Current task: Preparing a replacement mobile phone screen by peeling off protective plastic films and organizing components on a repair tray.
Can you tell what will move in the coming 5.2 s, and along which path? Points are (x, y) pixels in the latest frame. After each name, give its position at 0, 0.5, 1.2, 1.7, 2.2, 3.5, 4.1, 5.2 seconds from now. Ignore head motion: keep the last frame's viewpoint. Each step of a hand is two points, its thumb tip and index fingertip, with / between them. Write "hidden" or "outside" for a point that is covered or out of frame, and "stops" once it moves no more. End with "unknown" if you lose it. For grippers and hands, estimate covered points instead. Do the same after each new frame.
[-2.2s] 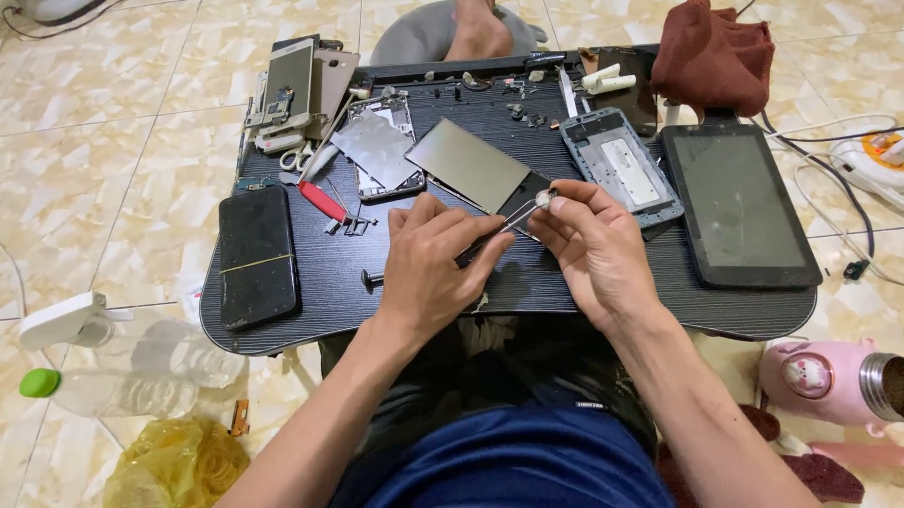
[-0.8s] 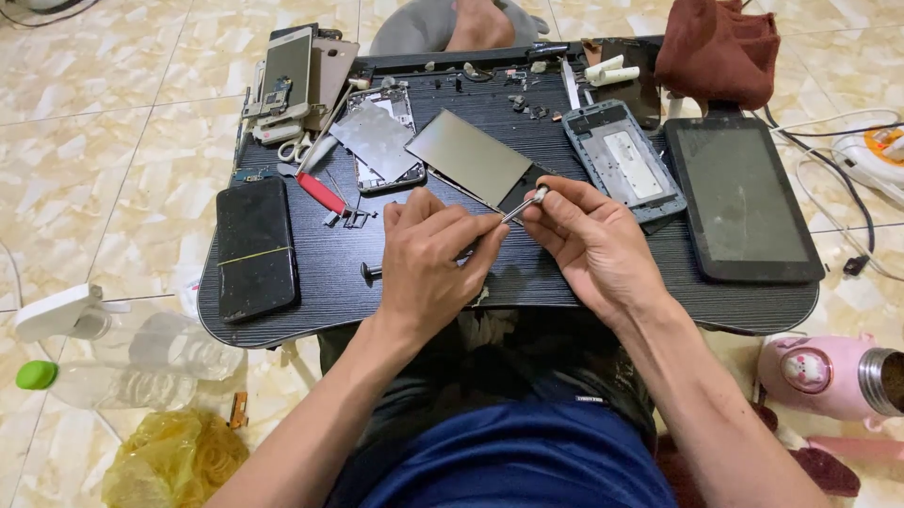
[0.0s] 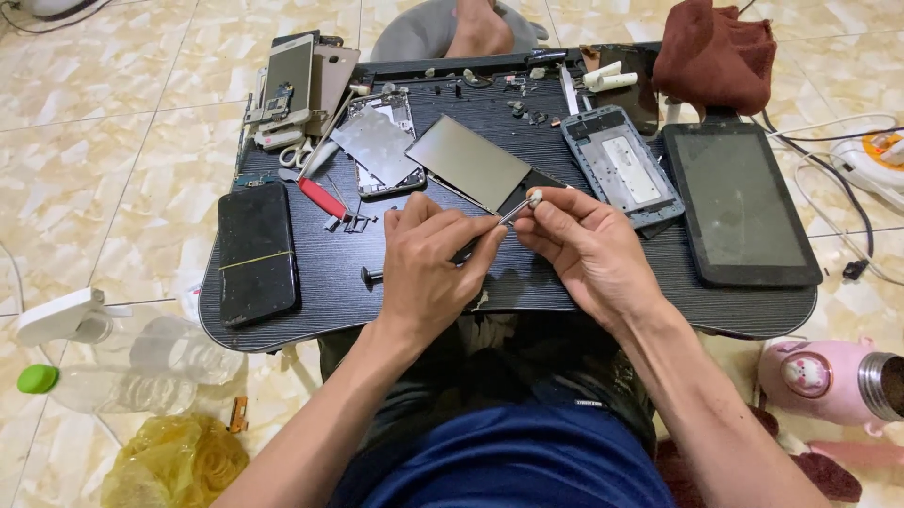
metal tweezers with dark grip: (494, 229) (492, 230) (493, 231) (493, 229) (493, 233) (492, 231) (493, 232) (474, 227)
small white cotton wad: (533, 202) (529, 200) (533, 204) (532, 203) (531, 203) (528, 199) (528, 199) (509, 190)

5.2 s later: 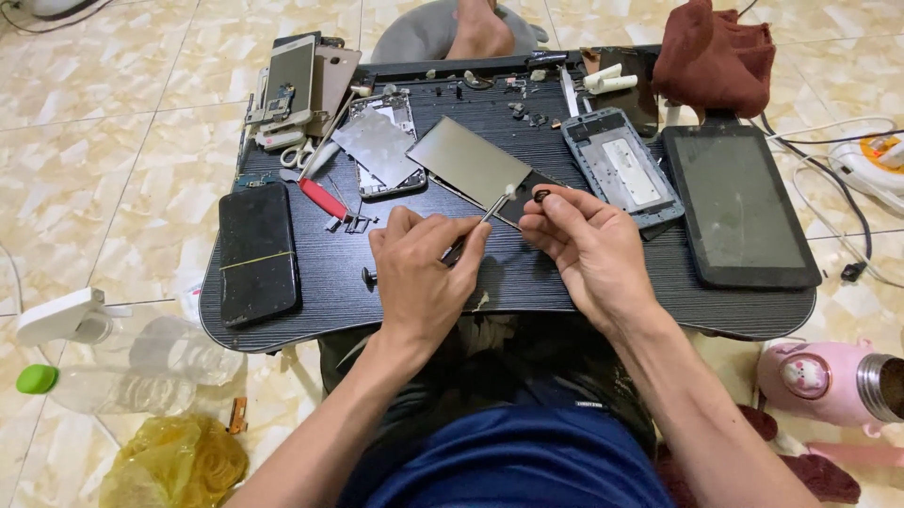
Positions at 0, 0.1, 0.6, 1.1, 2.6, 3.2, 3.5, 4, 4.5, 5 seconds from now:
metal tweezers with dark grip: (475, 227) (476, 228) (484, 234) (488, 240) (483, 231) (489, 225) (469, 201) (484, 191) stops
small round phone home button: (541, 196) (541, 194) (525, 201) (529, 203) (528, 203) (535, 200) (535, 200) (499, 222) (506, 219) (508, 215)
small white cotton wad: (510, 190) (511, 193) (520, 199) (523, 204) (520, 201) (527, 193) (499, 162) (513, 152) stops
left hand: (486, 224)/(485, 222) (487, 225)/(486, 223) (493, 230)/(491, 231) (494, 233)/(495, 234) (489, 229)/(495, 230) (495, 224)/(498, 225) (471, 203)/(477, 205) (489, 192)/(494, 193) stops
right hand: (549, 200)/(538, 190) (552, 199)/(540, 193) (532, 203)/(528, 206) (534, 202)/(529, 206) (533, 212)/(529, 216) (540, 204)/(532, 208) (541, 202)/(532, 204) (508, 228)/(504, 229) (512, 224)/(507, 226) (515, 221)/(509, 225)

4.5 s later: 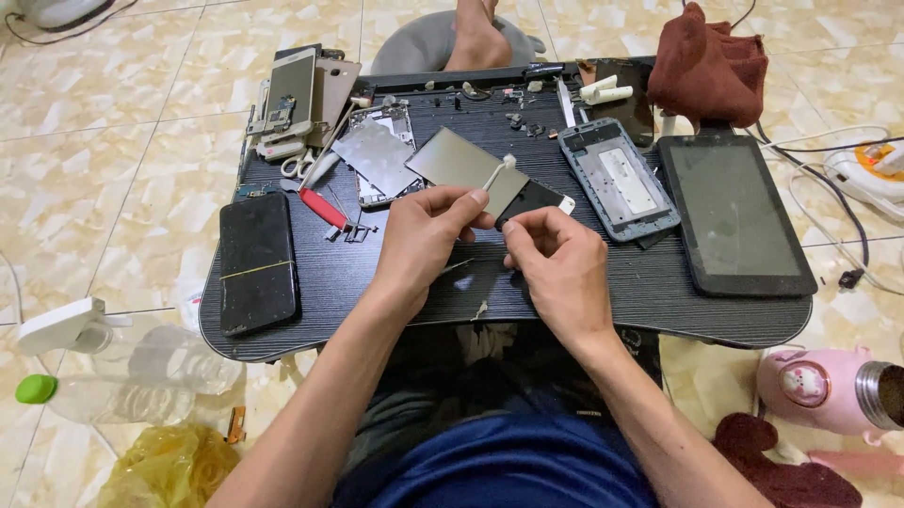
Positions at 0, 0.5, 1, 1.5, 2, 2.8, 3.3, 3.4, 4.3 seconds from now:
metal tweezers with dark grip: (479, 198) (483, 199) (468, 185) (454, 175) (478, 219) (480, 223) (477, 218) (465, 204) (471, 214)
small round phone home button: (504, 224) (507, 220) (541, 197) (517, 215) (538, 197) (528, 201) (528, 199) (532, 190) (510, 194)
small white cotton wad: (508, 161) (512, 163) (491, 145) (469, 133) (514, 189) (517, 197) (512, 188) (504, 175) hidden
precision screwdriver with black cap: (444, 270) (444, 270) (441, 302) (452, 333) (463, 360) hidden hidden hidden hidden
left hand: (484, 196)/(489, 199) (486, 199)/(493, 200) (469, 192)/(480, 193) (454, 179)/(464, 185) (481, 222)/(486, 223) (483, 226)/(489, 229) (480, 221)/(485, 219) (471, 207)/(474, 207) (490, 211)/(489, 201)
right hand: (510, 230)/(505, 231) (514, 226)/(507, 230) (547, 200)/(540, 205) (520, 218)/(515, 224) (543, 200)/(535, 206) (535, 205)/(528, 207) (536, 204)/(527, 211) (538, 198)/(527, 199) (517, 198)/(513, 196)

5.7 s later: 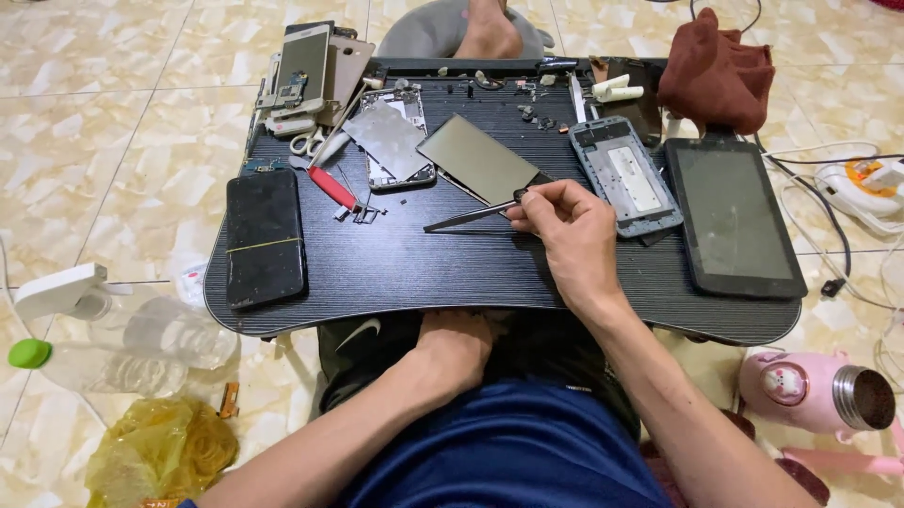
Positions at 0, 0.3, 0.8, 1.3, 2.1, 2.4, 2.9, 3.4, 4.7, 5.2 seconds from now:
metal tweezers with dark grip: (473, 216) (476, 215) (479, 212) (482, 208) (484, 203) (494, 204) (484, 201) (498, 218) (508, 204) (507, 206)
small round phone home button: (520, 193) (524, 193) (526, 193) (526, 192) (529, 191) (530, 192) (533, 188) (601, 180) (550, 186) (549, 188)
small white cotton wad: hidden hidden hidden hidden hidden hidden hidden (547, 223) (544, 187) (543, 189)
precision screwdriver with black cap: hidden (508, 373) (436, 175) (458, 149) (445, 157) stops
left hand: (479, 340)/(470, 343) (488, 370)/(483, 358) (427, 198)/(430, 174) (456, 171)/(456, 167) (465, 172)/(465, 162) (499, 214)/(500, 198) (487, 204)/(490, 196) (504, 222)/(502, 211) (512, 207)/(512, 205) (511, 210)/(510, 210)
right hand: (527, 199)/(523, 196) (532, 197)/(524, 200) (533, 198)/(527, 199) (531, 196)/(525, 196) (535, 196)/(528, 197) (537, 195)/(528, 197) (540, 193)/(534, 193) (605, 184)/(602, 188) (551, 193)/(560, 182) (549, 194)/(551, 176)

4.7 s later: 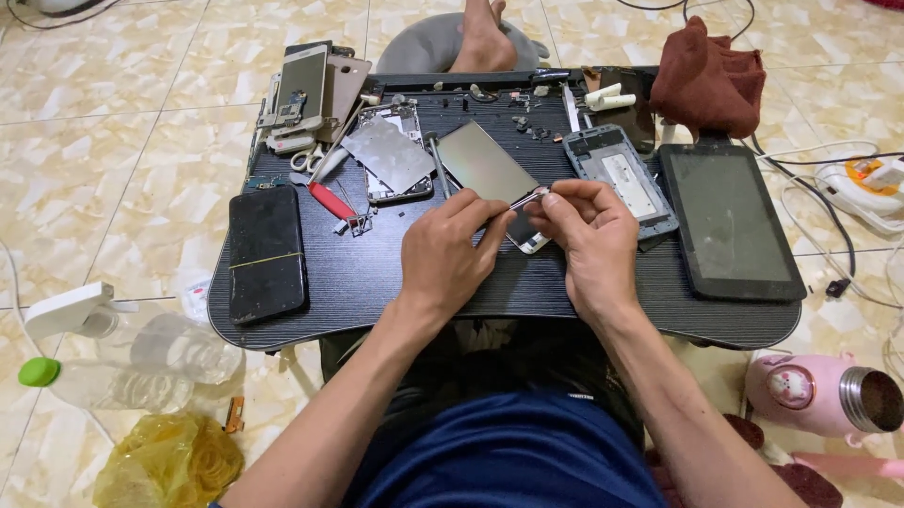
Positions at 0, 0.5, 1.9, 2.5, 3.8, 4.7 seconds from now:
metal tweezers with dark grip: (504, 212) (503, 214) (501, 213) (503, 213) (462, 207) hidden
small round phone home button: (545, 192) (544, 194) (544, 194) (541, 192) (547, 190) (520, 219)
small white cotton wad: (540, 193) (538, 195) (538, 195) (537, 194) (489, 186) hidden
left hand: (508, 214)/(508, 212) (507, 217)/(507, 217) (507, 215)/(504, 215) (507, 215)/(506, 214) (466, 203)/(459, 205) (510, 223)/(515, 192)
right hand: (546, 198)/(555, 187) (544, 200)/(546, 182) (551, 197)/(550, 188) (543, 201)/(543, 194) (550, 192)/(549, 197) (535, 224)/(527, 222)

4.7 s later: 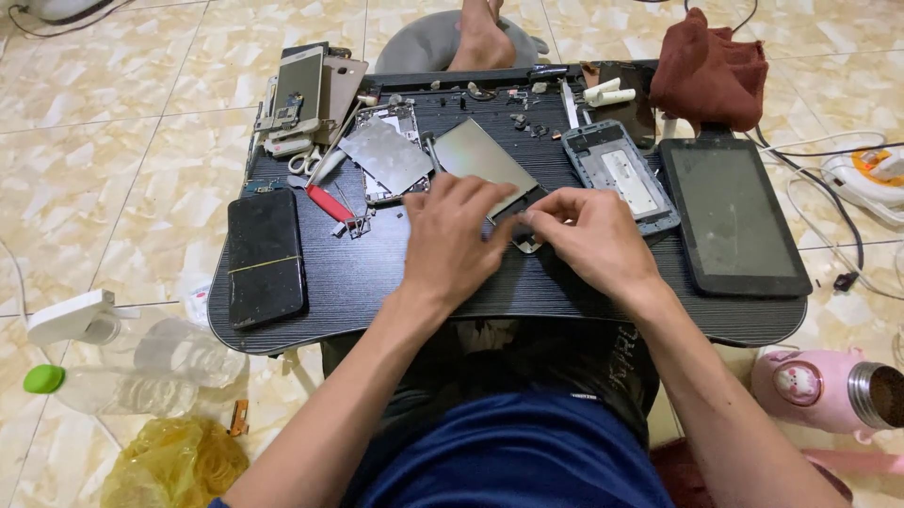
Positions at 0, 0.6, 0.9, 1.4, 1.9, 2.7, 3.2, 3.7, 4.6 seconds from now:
small round phone home button: (521, 216) (517, 195) (505, 195) (497, 180) (468, 167) (463, 162) (489, 180) (498, 189) (502, 194)
silvery reflective backlight sheet: (484, 164) (484, 164) (481, 162) (492, 158) (572, 157) (543, 246) (527, 265) (528, 274) (529, 273)
left hand: (511, 220)/(516, 188) (513, 201)/(511, 191) (508, 200)/(501, 192) (504, 187)/(497, 175) (473, 175)/(465, 162) (467, 173)/(459, 154) (485, 179)/(485, 172) (492, 191)/(491, 181) (495, 197)/(493, 185)
right hand: (536, 220)/(528, 218) (539, 196)/(535, 193) (535, 196)/(527, 187) (529, 192)/(532, 190) (579, 130)/(578, 127) (512, 170)/(511, 163) (514, 198)/(503, 191) (512, 207)/(515, 188) (516, 205)/(521, 192)

